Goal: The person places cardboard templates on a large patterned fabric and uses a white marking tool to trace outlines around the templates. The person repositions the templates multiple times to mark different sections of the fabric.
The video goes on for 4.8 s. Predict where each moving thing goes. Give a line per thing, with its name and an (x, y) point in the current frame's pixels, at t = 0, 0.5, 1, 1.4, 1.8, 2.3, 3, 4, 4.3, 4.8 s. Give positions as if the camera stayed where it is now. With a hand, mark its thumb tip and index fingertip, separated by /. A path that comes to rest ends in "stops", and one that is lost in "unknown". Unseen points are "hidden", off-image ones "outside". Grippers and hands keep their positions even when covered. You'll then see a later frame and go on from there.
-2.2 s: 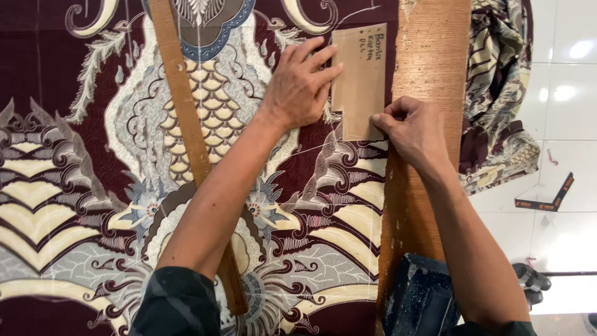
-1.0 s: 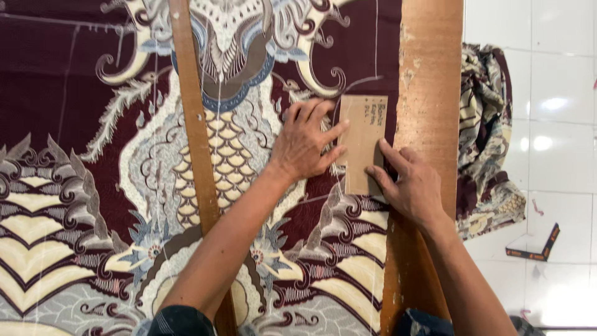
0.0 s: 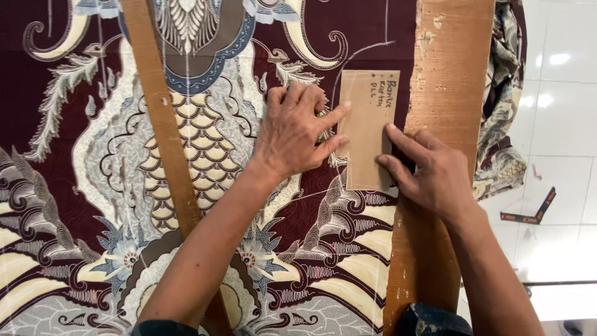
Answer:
small notched rectangular cardboard template: (369, 129) (370, 129) (369, 130) (373, 137) (372, 140) (369, 137) (371, 146) (365, 152) (366, 157) (364, 146)
white tailor's chalk: hidden hidden hidden hidden hidden hidden (358, 68) (411, 89) (402, 92) (387, 147)
left hand: (346, 140)/(346, 107) (347, 137)/(346, 104) (345, 135)/(348, 106) (349, 139)/(350, 109) (349, 142)/(349, 112) (372, 166)/(363, 115) (372, 170)/(368, 115) (363, 183)/(374, 106) stops
right hand: (380, 161)/(390, 128) (380, 163)/(390, 129) (380, 163)/(390, 130) (382, 168)/(392, 135) (385, 167)/(395, 135) (424, 142)/(429, 112) (366, 66)/(359, 56) (416, 82)/(419, 76) (407, 86)/(415, 81) (389, 148)/(395, 150)

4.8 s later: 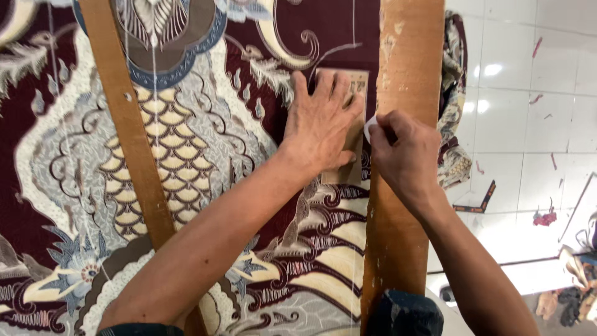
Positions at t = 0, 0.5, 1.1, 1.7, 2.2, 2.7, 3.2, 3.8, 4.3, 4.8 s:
small notched rectangular cardboard template: (347, 131) (352, 127) (353, 125) (353, 129) (343, 101) (333, 111) (356, 91) (346, 114) (337, 75) (343, 77)
white tailor's chalk: (371, 128) (373, 187) (381, 176) (390, 164) (354, 55) (328, 61) (320, 135) (377, 154) (356, 150) (336, 147)
left hand: (348, 164)/(356, 90) (355, 170)/(363, 87) (353, 169)/(362, 88) (357, 169)/(362, 89) (368, 161)/(363, 132) (384, 162)/(363, 119) (397, 171)/(388, 133) (372, 124)/(362, 132) (368, 116)/(369, 136) (370, 121)/(375, 138)
right hand: (373, 129)/(378, 130) (379, 184)/(380, 177) (348, 195)/(342, 183) (408, 156)/(399, 156) (361, 52)/(362, 35) (336, 50)/(336, 49) (323, 122)/(327, 115) (389, 149)/(387, 140) (335, 158)/(320, 142) (340, 149)/(335, 133)

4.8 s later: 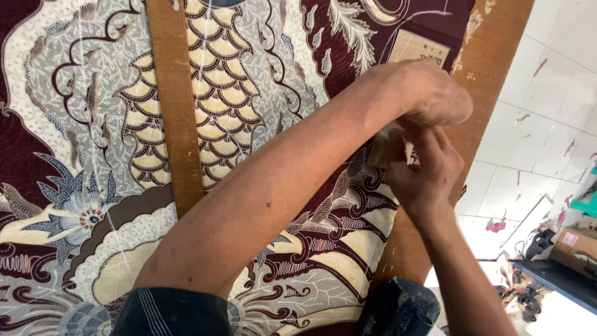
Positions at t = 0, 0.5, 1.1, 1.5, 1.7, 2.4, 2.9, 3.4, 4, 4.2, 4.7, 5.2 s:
small notched rectangular cardboard template: (418, 52) (422, 48) (425, 47) (414, 96) (405, 104) (327, 258) outside outside outside outside hidden outside
white tailor's chalk: (392, 129) (384, 140) (389, 135) (384, 177) (461, 212) (401, 304) hidden hidden outside outside hidden hidden
left hand: (434, 109)/(429, 128) (416, 110)/(417, 113) (413, 119)/(416, 112) (407, 119)/(410, 112) (401, 156)/(404, 126) (320, 238)/(314, 207) outside/(239, 334) outside outside outside outside outside
right hand: (394, 132)/(398, 114) (393, 143)/(396, 129) (400, 129)/(404, 118) (400, 176)/(404, 163) (466, 213)/(467, 201) (405, 305)/(406, 295) outside outside outside outside outside outside

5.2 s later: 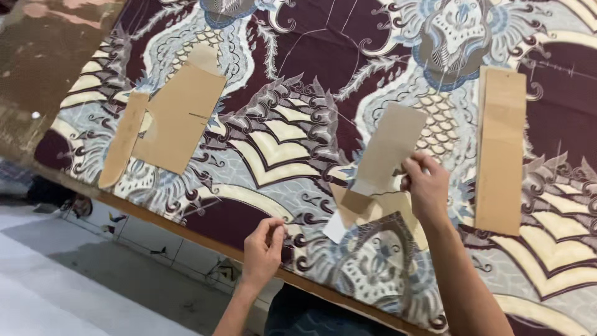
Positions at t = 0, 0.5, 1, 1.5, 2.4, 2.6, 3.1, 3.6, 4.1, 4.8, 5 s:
small notched rectangular cardboard template: (388, 151) (377, 75) (379, 64) (386, 62) (387, 66) (391, 67) stops
white tailor's chalk: hidden hidden hidden hidden hidden (439, 80) (439, 84) (438, 82) (429, 79) (416, 75) (413, 73)
left hand: (282, 227)/(284, 222) (272, 182)/(275, 179) (349, 59)/(358, 49) (371, 76)/(384, 48) (374, 77)/(390, 53) (376, 82)/(391, 57) (378, 88)/(392, 63) (379, 84)/(392, 61) (378, 82)/(389, 56) (378, 82)/(386, 58) (378, 84)/(384, 58)
right hand: (409, 161)/(406, 157) (390, 89)/(391, 83) (392, 72)/(396, 71) (386, 82)/(394, 75) (396, 73)/(405, 63) (433, 71)/(438, 62) (435, 75)/(439, 65) (435, 73)/(440, 63) (401, 78)/(410, 66) (401, 82)/(410, 70) (409, 68)/(418, 61)

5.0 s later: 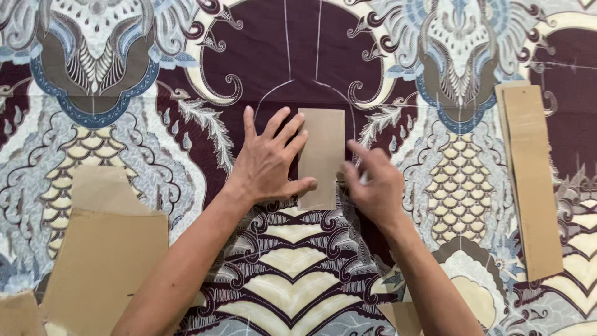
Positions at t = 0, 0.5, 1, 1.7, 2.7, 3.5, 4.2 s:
small notched rectangular cardboard template: (321, 158) (322, 162) (321, 165) (311, 168) (318, 165) (322, 167) (321, 168)
white tailor's chalk: (359, 168) (317, 100) (304, 111) (334, 117) (336, 182) (339, 186) (334, 209)
left hand: (314, 185)/(301, 133) (317, 186)/(309, 133) (315, 189)/(308, 138) (312, 179)/(312, 139) (321, 182)/(318, 135) (324, 188)/(322, 138) (326, 211)/(322, 143)
right hand: (351, 161)/(358, 143) (323, 103)/(321, 87) (315, 109)/(308, 105) (338, 113)/(341, 105) (342, 183)/(334, 175) (350, 184)/(342, 177) (336, 210)/(343, 212)

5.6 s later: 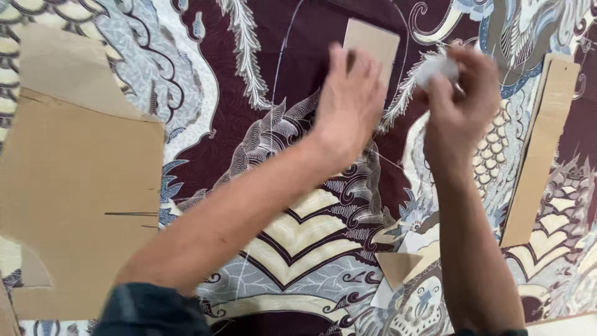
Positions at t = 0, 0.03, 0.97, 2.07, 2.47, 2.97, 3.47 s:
small notched rectangular cardboard template: (365, 70) (364, 65) (369, 58) (356, 241) (351, 327) outside (236, 254)
white tailor's chalk: (436, 73) (428, 53) (344, 91) hidden hidden hidden hidden
left hand: (356, 121)/(373, 74) (358, 122)/(369, 80) (374, 123)/(397, 85) (342, 273)/(327, 253) outside/(341, 332) outside (243, 264)/(229, 260)
right hand: (438, 87)/(449, 66) (425, 71)/(433, 49) (353, 86)/(353, 77) (366, 315)/(362, 309) (433, 287)/(430, 275) (464, 289)/(470, 272) (445, 243)/(440, 236)

